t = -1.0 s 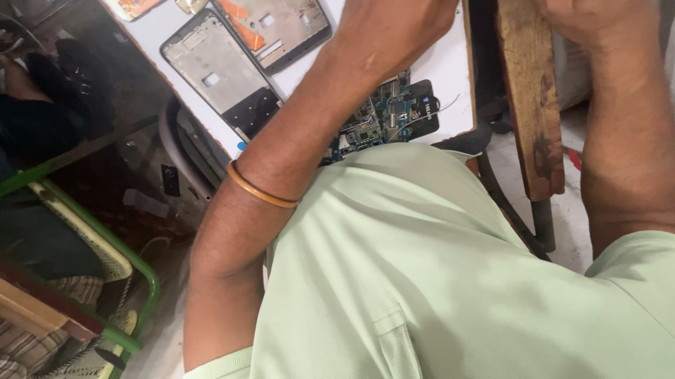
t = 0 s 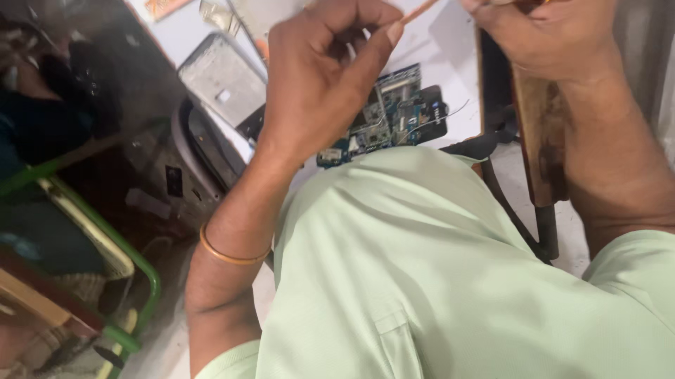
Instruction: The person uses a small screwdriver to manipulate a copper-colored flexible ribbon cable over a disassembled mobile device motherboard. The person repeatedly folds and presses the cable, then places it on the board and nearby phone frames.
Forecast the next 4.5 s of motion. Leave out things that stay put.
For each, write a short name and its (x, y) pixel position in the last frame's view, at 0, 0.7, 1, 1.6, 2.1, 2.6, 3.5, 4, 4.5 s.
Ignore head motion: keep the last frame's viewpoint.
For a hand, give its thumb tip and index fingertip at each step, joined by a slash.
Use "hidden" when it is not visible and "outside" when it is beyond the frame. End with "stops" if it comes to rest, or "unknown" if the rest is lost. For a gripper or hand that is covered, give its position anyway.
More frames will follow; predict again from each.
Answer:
copper-colored ribbon strip: (424, 7) (415, 45) (410, 46) (399, 56) (375, 63) (363, 66) (383, 43) (403, 37) (403, 38)
small orange screwdriver: hidden (463, 21) (458, 24) (460, 30) (424, 52) (413, 75) (389, 25) (403, 15) (392, 21)
left hand: (392, 28)/(391, 20) (376, 83)/(381, 66) (376, 78)/(383, 75) (360, 75)/(360, 57) (345, 51)/(368, 64) (342, 44)/(363, 74) (339, 39)/(348, 46) (382, 62)/(386, 46) (385, 65)/(390, 51)
right hand: (466, 14)/(476, 14) (418, 51)/(428, 44) (418, 49)/(430, 35) (415, 55)/(421, 44) (406, 70)/(396, 63) (384, 82)/(384, 75) (402, 49)/(375, 24) (441, 7)/(395, 19) (425, 18)/(411, 42)

